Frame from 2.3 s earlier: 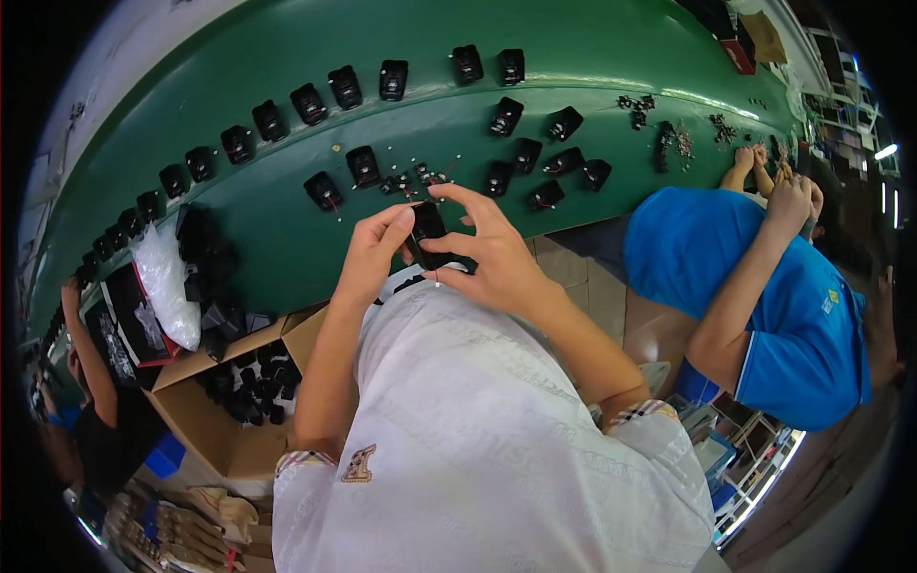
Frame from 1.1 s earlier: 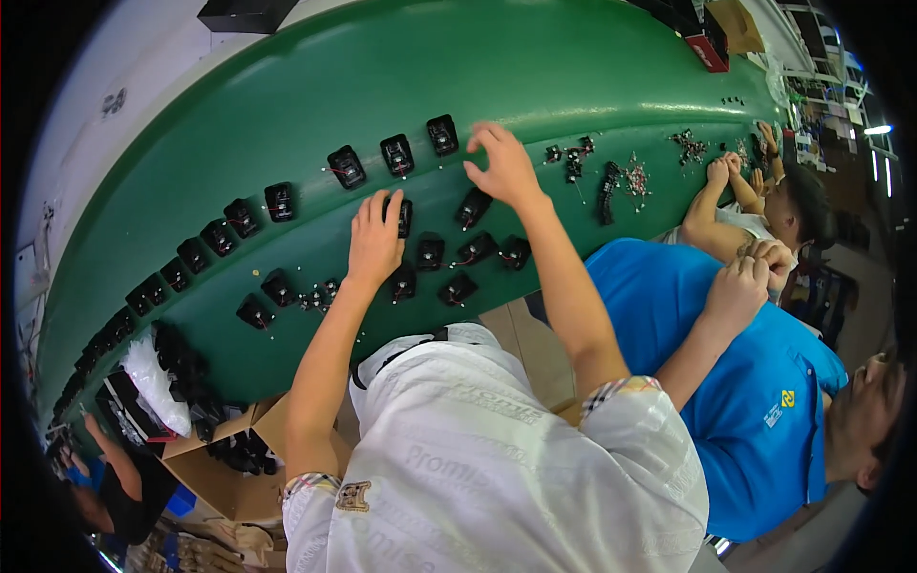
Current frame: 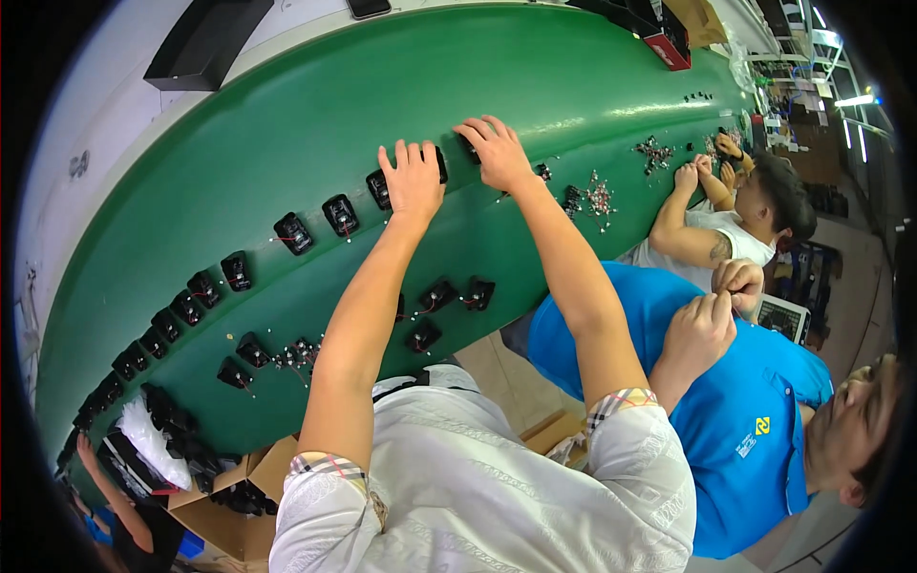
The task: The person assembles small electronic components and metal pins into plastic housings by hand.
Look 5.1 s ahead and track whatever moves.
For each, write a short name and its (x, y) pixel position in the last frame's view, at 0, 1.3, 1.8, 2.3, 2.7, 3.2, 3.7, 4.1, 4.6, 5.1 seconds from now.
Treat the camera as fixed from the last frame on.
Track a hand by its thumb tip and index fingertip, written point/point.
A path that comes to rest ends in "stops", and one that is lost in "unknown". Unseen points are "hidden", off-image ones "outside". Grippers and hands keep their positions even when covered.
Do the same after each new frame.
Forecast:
black plastic housing: (400, 307) (401, 302) (404, 276) (444, 228) (479, 189) (522, 144) stops
black plastic housing: (437, 295) (438, 298) (508, 147) (527, 135) (561, 124) stops
black plastic housing: (479, 294) (479, 294) (479, 294) (479, 294) (479, 294) (479, 294) (479, 294) (494, 275) (613, 126) (624, 118)
black plastic housing: (423, 337) (423, 337) (423, 337) (423, 337) (423, 337) (423, 337) (473, 286) (517, 241) (571, 187) (581, 159)
left hand: (438, 185)/(425, 146) (392, 310)/(405, 263) (403, 296)/(409, 256) (512, 156)/(514, 124) (515, 144)/(516, 123) (524, 159)/(514, 125) (446, 344)/(459, 299) (443, 329)/(455, 301) (563, 207)/(567, 161) (594, 151)/(589, 116)
right hand: (486, 157)/(459, 127) (434, 305)/(441, 261) (505, 159)/(513, 117) (540, 146)/(511, 109) (573, 138)/(547, 101) (585, 144)/(564, 102) (509, 263)/(502, 242) (496, 288)/(500, 249) (614, 141)/(610, 110) (629, 133)/(621, 102)

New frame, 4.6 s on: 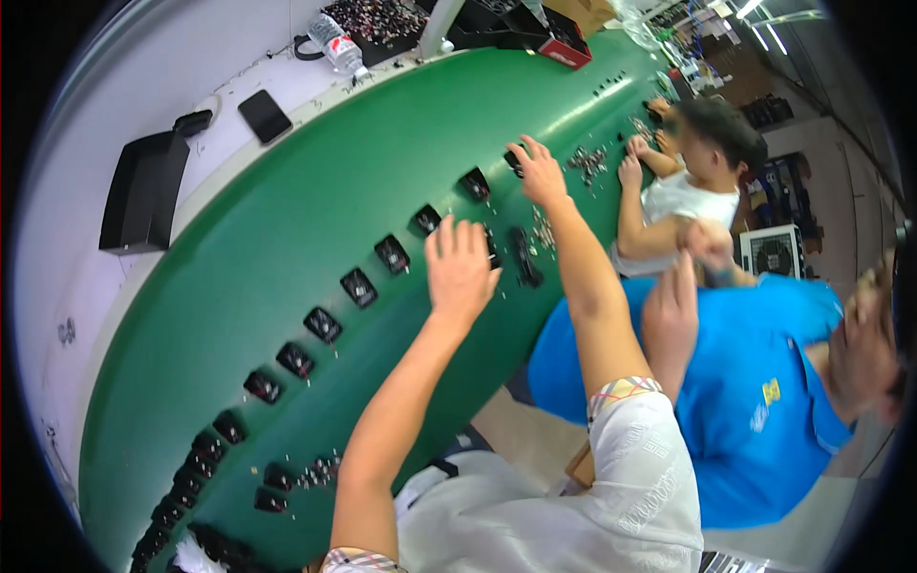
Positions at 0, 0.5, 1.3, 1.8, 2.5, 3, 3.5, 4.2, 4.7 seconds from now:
black plastic housing: (516, 160) (529, 144) stops
black plastic housing: (489, 251) (494, 212) (500, 172) (518, 157) (495, 168) stops
black plastic housing: (375, 438) (375, 438) (375, 438) (375, 438) (385, 430) (394, 408) (428, 295) (550, 136) (542, 123)
black plastic housing: (278, 477) (278, 477) (278, 477) (278, 477) (278, 477) (287, 476) (275, 473) (323, 396) (354, 293)
left hand: (492, 271)/(474, 227) (511, 191)/(492, 159) (484, 330)/(468, 300) (359, 486)/(341, 478) (307, 495)/(272, 471) (307, 469)/(271, 453) (291, 470)/(253, 458) (357, 402)/(287, 379) (381, 306)/(328, 256)
right hand: (526, 173)/(508, 145) (541, 155)/(520, 128) (497, 183)/(507, 152) (507, 165)/(528, 143) (399, 433)/(365, 419) (410, 411)/(376, 396) (436, 311)/(424, 268) (564, 144)/(547, 123) (536, 119)/(537, 94)

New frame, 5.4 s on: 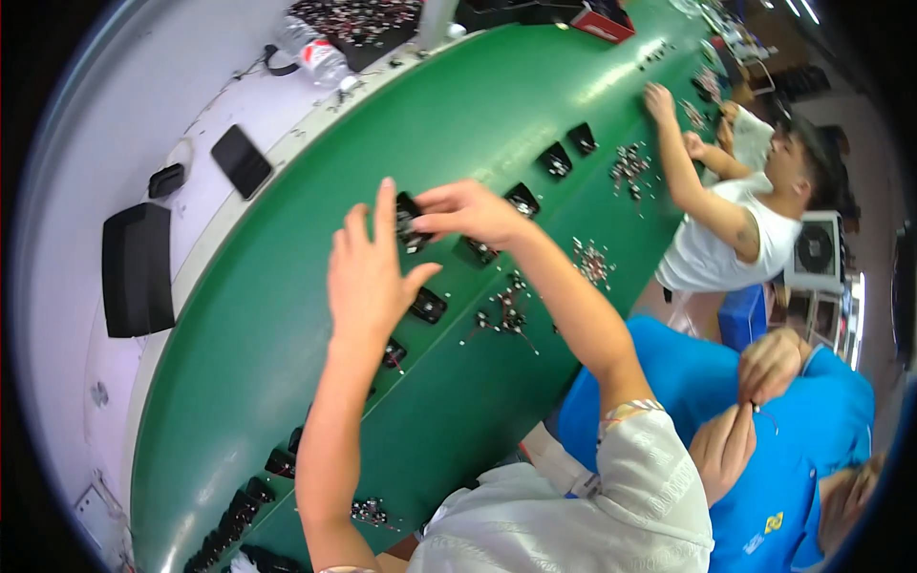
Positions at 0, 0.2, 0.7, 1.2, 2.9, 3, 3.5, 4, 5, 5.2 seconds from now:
black plastic housing: (411, 222) (490, 146) (605, 125) (595, 129) stops
black plastic housing: hidden hidden (341, 347) (322, 301) (624, 112) (614, 117) stops
black plastic housing: hidden hidden hidden hidden hidden hidden hidden hidden outside (337, 545)
pile of small wired components: (371, 511) (371, 511) (371, 511) (371, 511) (371, 511) (371, 511) (371, 511) (352, 503) (368, 521) (368, 521)
left hand: (417, 266)/(373, 190) (414, 273)/(375, 203) (367, 335)/(338, 287) (337, 283)/(321, 245) (235, 357)/(234, 337) (226, 400)/(223, 380) (315, 567)/(304, 560) (323, 564)/(311, 567) (295, 571)/(293, 567) (311, 540)/(325, 535)
right hand: (414, 225)/(403, 208) (502, 144)/(493, 139) (607, 121)/(611, 120) (595, 86)/(604, 77) (633, 110)/(638, 111) (630, 100)/(640, 99) (356, 269)/(368, 241) (370, 505)/(344, 500) (358, 478)/(351, 463) (370, 469)/(363, 457)

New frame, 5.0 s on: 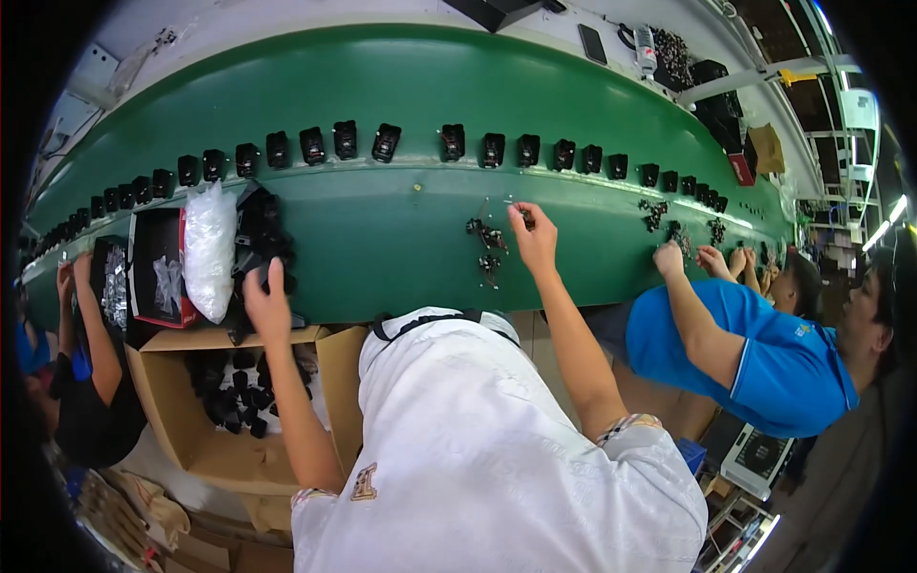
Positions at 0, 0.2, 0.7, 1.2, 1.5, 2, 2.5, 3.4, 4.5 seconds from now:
black plastic housing: (268, 278) (376, 268) (420, 271) (436, 282) (443, 285) (464, 279) (513, 296) (498, 317) (505, 330)
small wired component: (524, 215) (517, 231) (523, 246) (525, 249) (520, 239) (523, 245) (495, 297) (476, 308) hidden
left hand: (278, 261)/(267, 264) (360, 239)/(373, 253) (409, 252)/(419, 266) (417, 268)/(427, 275) (422, 267)/(433, 275) (436, 250)/(459, 257) (460, 258)/(489, 247) (452, 270)/(475, 255) (467, 270)/(487, 256)
right hand: (508, 212)/(513, 200) (508, 223)/(510, 212) (530, 238)/(532, 228) (525, 250)/(529, 237) (525, 239)/(528, 237) (529, 247)/(529, 239) (506, 300)/(510, 292) (482, 313)/(499, 308) (482, 337)/(482, 304)

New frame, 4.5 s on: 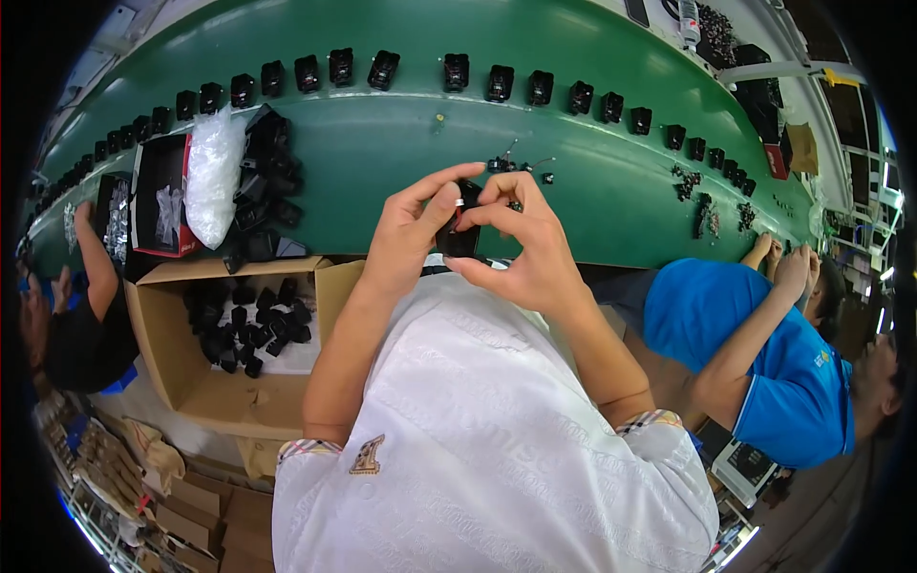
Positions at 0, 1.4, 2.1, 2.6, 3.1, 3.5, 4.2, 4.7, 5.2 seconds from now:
black plastic housing: (460, 222) (601, 184) stops
black plastic housing: hidden hidden (408, 185) (476, 227) (434, 298) (397, 346) (452, 372) (434, 339) (425, 304)
small wired component: (547, 178) (547, 178) (563, 188) (524, 221) (522, 252) (417, 343) (455, 369) (433, 355) (421, 318)
left hand: (447, 181)/(477, 174) (292, 176)/(268, 158) (413, 205)/(394, 175) (483, 273)/(484, 188) (408, 360)/(467, 229) (337, 369)/(488, 247) (429, 393)/(442, 295) (395, 346)/(437, 275) (378, 311)/(427, 251)
right hand: (463, 264)/(466, 225) (598, 203)/(605, 186) (559, 186)/(557, 190) (511, 239)/(519, 228) (513, 284)/(525, 263) (458, 356)/(444, 350) (472, 369)/(485, 370) (466, 360)/(468, 357) (443, 326)/(456, 320)

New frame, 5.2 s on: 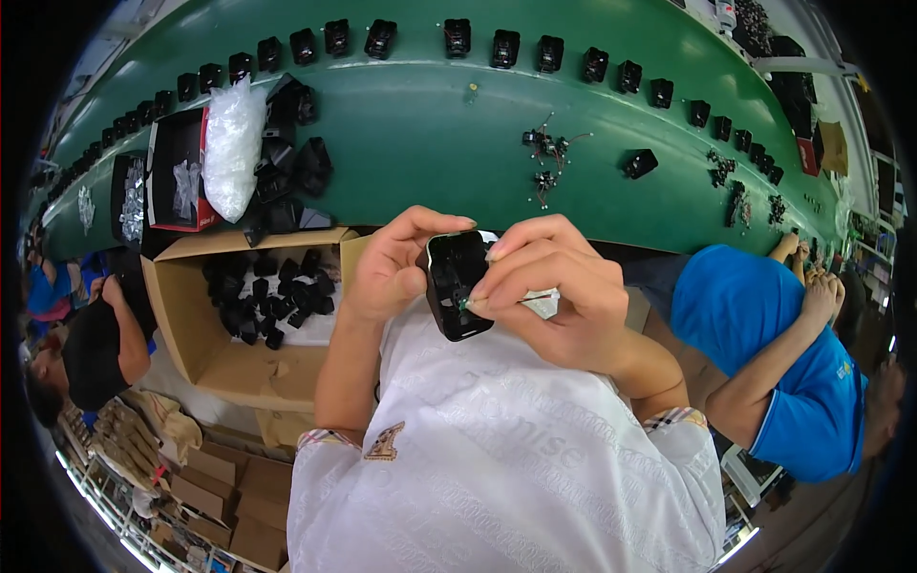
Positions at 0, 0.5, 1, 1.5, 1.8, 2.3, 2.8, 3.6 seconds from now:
black plastic housing: (461, 284) (456, 275) (476, 242) (639, 188) (648, 194) stops
black plastic housing: hidden hidden hidden hidden hidden (401, 177) (454, 203) (506, 226)
small wired component: (464, 304) (450, 292) hidden hidden hidden hidden hidden hidden
small wired component: hidden hidden hidden hidden hidden hidden (567, 187) (535, 232)
left hand: (409, 288)/(459, 225) (410, 259)/(471, 216) (466, 231)/(482, 194) (339, 173)/(318, 129) (311, 178)/(305, 133) (409, 196)/(394, 143) (466, 224)/(451, 171) (506, 268)/(494, 185)
right hand: (477, 305)/(493, 300) (477, 304)/(474, 288) (495, 297)/(490, 256) (622, 203)/(637, 193) (631, 202)/(644, 196) (601, 205)/(605, 190) (572, 180)/(572, 178) (540, 247)/(545, 229)

